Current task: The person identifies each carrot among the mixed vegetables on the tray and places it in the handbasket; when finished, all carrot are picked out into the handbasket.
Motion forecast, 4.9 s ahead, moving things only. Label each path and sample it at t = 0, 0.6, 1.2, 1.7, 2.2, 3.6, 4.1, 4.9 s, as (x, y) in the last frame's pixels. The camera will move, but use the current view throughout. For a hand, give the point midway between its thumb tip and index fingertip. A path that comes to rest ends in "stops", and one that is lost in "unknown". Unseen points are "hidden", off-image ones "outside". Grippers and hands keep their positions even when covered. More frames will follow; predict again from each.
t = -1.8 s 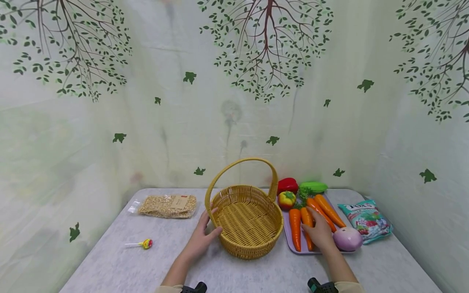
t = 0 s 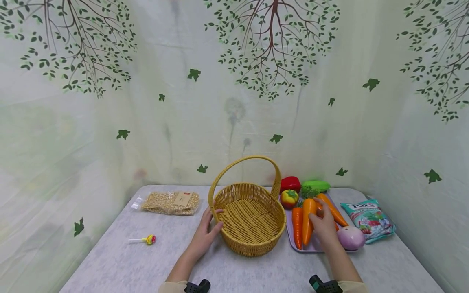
orange carrot with green top: (309, 220) (305, 217) (304, 213) (300, 210) (285, 202) (252, 215) (245, 221) (241, 225)
right hand: (306, 206) (304, 201) (303, 196) (299, 192) (283, 186) (244, 200) (234, 208) (232, 215)

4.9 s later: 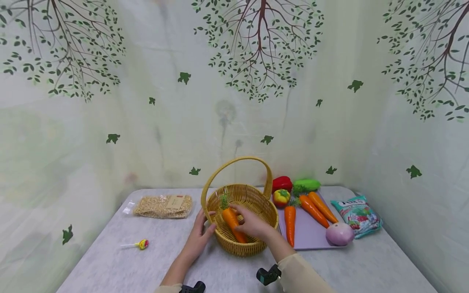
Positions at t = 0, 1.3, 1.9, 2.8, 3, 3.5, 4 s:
right hand: (225, 216) (237, 205) (253, 200) (283, 197) (284, 201) (283, 208) (282, 211)

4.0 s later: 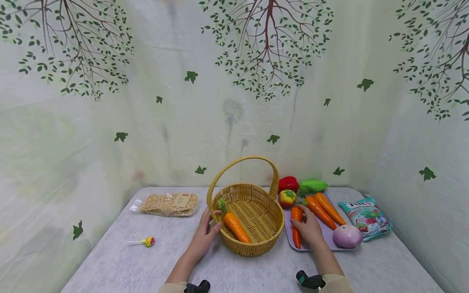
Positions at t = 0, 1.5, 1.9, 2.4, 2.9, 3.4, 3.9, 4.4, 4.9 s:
orange carrot with green top: (296, 226) (299, 215) (291, 210) (273, 210) (259, 214) (250, 221) (248, 223) stops
right hand: (288, 212) (296, 196) (288, 191) (267, 192) (249, 195) (239, 207) (237, 212) (236, 212) (243, 202)

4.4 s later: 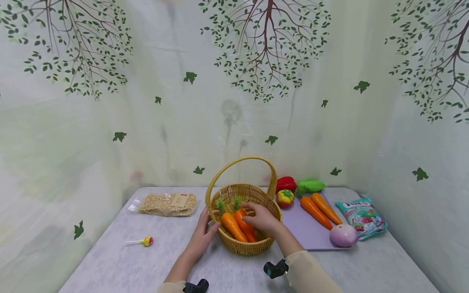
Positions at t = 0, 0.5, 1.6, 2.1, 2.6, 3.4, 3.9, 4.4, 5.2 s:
orange carrot with green top: (316, 212) (316, 212) (316, 212) (316, 212) (316, 212) (308, 212) (304, 221) (300, 225) (301, 226)
right hand: (235, 212) (242, 202) (273, 194) (287, 195) (297, 194) (299, 201) (295, 205) (292, 209) (294, 211)

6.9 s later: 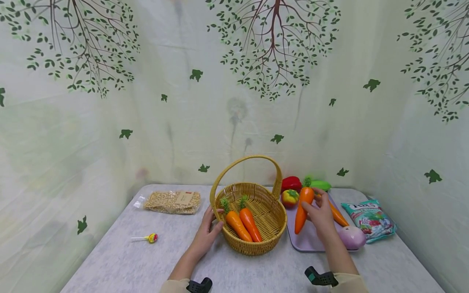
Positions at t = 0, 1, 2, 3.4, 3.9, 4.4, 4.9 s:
orange carrot with green top: (303, 209) (280, 206) (265, 217) (261, 221) stops
right hand: (301, 194) (276, 192) (252, 204) (257, 206) (281, 194) (303, 187) (313, 193)

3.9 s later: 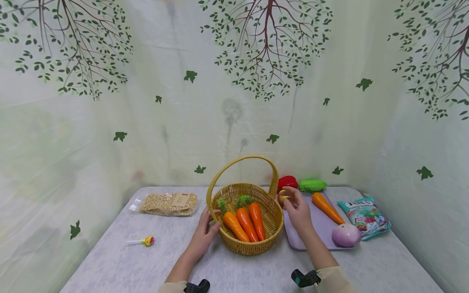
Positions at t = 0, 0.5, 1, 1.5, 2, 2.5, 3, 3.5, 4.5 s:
orange carrot with green top: (328, 208) (328, 208) (325, 206) (317, 204) (310, 212) (308, 215) (306, 207) (291, 202) (271, 210)
right hand: (276, 193) (299, 187) (308, 192) (309, 197) (303, 204) (303, 204) (304, 197) (290, 190) (266, 196)

